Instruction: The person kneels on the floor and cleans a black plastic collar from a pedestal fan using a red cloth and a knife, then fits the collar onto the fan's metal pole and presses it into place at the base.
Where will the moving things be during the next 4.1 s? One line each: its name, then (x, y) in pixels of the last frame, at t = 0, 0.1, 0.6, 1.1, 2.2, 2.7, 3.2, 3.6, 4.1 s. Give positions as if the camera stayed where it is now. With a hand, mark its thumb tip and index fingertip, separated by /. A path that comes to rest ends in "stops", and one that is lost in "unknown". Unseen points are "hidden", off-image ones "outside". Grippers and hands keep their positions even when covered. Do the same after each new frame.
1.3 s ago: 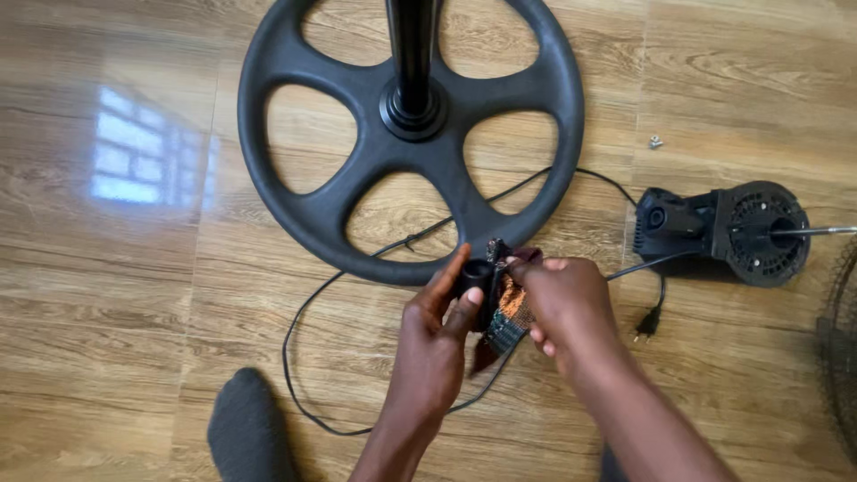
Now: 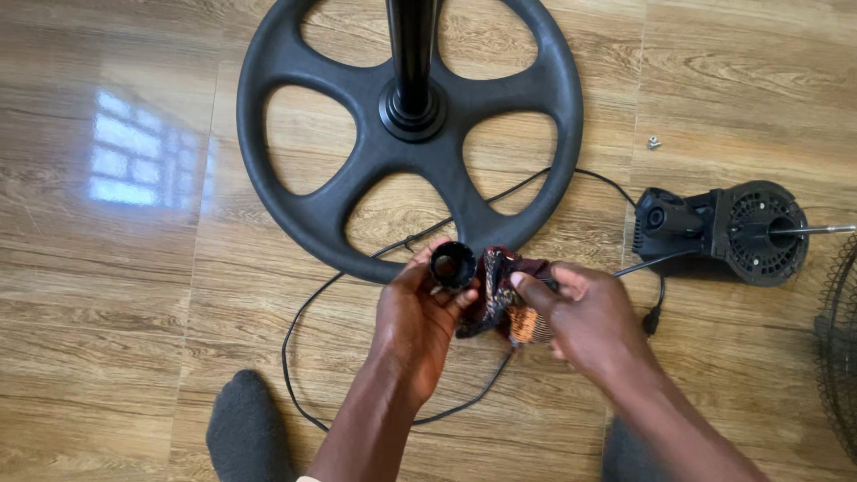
black plastic collar: (453, 265) (454, 268) (483, 268) (475, 247) (483, 243) (498, 264) (439, 249) (421, 252) (493, 231)
red patterned cloth: (506, 300) (502, 304) (492, 342) (507, 355) (526, 307) (491, 308) (497, 316) (485, 314) (502, 328)
black-handled knife: hidden hidden hidden hidden hidden (660, 427) (580, 436) (540, 415) hidden
left hand: (422, 258)/(448, 245) (417, 256)/(443, 239) (490, 248)/(504, 224) (444, 228)/(478, 192) (455, 231)/(480, 215) (493, 255)/(508, 230) (421, 225)/(428, 207) (412, 242)/(400, 211) (510, 249)/(494, 181)
right hand: (513, 273)/(515, 283) (516, 285)/(524, 294) (499, 292)/(496, 296) (509, 345)/(520, 362) (538, 276)/(542, 293) (514, 280)/(524, 275) (530, 300)/(513, 314) (512, 315)/(513, 306) (513, 286)/(530, 219)

